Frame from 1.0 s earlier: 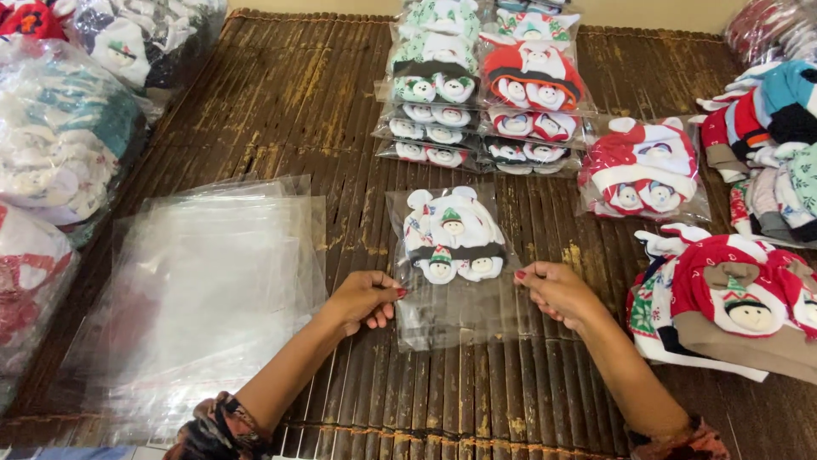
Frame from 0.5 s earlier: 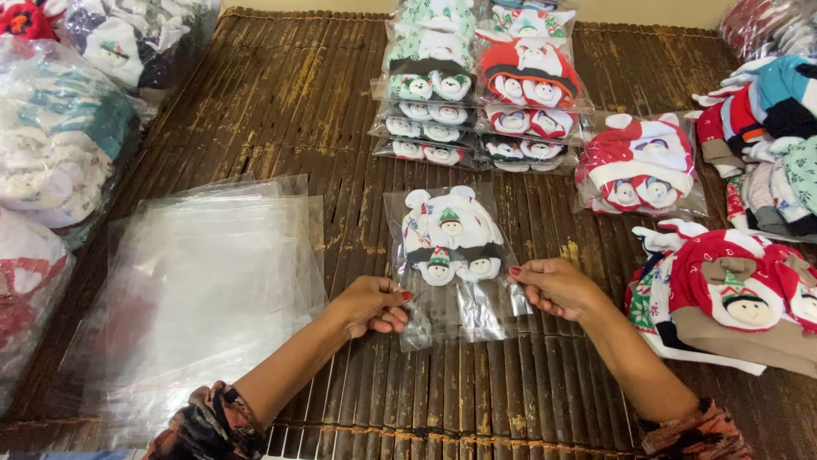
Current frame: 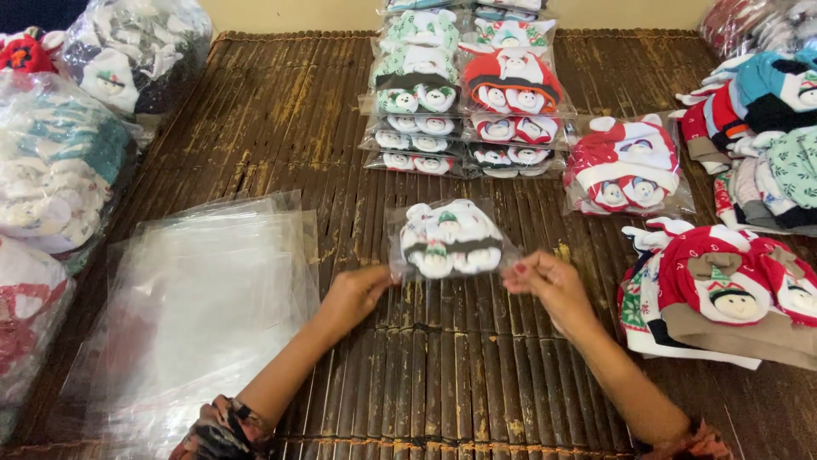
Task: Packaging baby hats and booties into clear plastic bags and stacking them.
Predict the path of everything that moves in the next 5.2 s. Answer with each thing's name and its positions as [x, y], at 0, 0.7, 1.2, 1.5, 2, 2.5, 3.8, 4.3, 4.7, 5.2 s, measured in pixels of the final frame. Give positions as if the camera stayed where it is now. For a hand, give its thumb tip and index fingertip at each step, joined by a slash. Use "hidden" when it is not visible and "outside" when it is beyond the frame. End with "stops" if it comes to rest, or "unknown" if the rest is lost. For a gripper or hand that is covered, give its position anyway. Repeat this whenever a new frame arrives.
white hat and booties set in clear bag: [451, 241] [447, 245] [609, 160] [647, 126] [636, 134] stops
red baby hat with tan brim: [733, 294] [733, 294] [733, 294] [733, 294] [733, 294] [733, 294] [707, 259] [579, 200] [474, 307] [475, 292]
red snowman bootie: [725, 284] [725, 284] [725, 284] [725, 284] [725, 284] [725, 284] hidden hidden [452, 312] [455, 294]
red snowman bootie: [789, 284] [789, 284] [789, 284] [789, 284] [789, 284] [789, 284] hidden hidden [500, 292] [498, 277]
left hand: [393, 282]/[400, 279] [404, 261]/[388, 246] [546, 193]/[527, 164] [595, 155]/[597, 144] [600, 175]/[598, 138] [538, 246]/[548, 211] [462, 322]/[482, 292] [445, 270]/[462, 281] [443, 303]/[433, 266] [447, 299]/[434, 244]
right hand: [520, 266]/[516, 270] [491, 259]/[504, 235] [688, 190]/[673, 173] [707, 154]/[689, 129] [726, 172]/[699, 134] [702, 354]/[690, 262] [756, 284]/[718, 238] [635, 191]/[624, 169] [522, 292]/[505, 275] [502, 277]/[515, 270]

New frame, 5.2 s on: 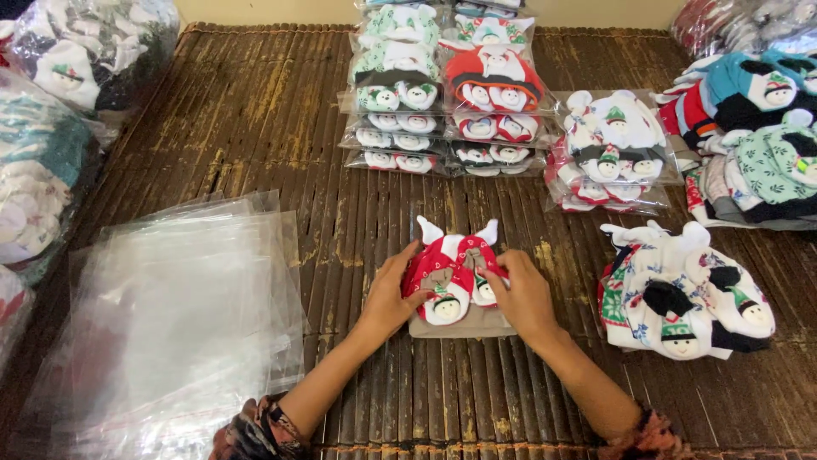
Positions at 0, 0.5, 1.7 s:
red snowman bootie: [481, 273] [535, 270] [510, 260]
left hand: [431, 297]/[418, 242] [413, 277]/[414, 254] [444, 306]/[445, 302]
right hand: [485, 274]/[497, 267] [559, 276]/[553, 248] [519, 258]/[523, 250]

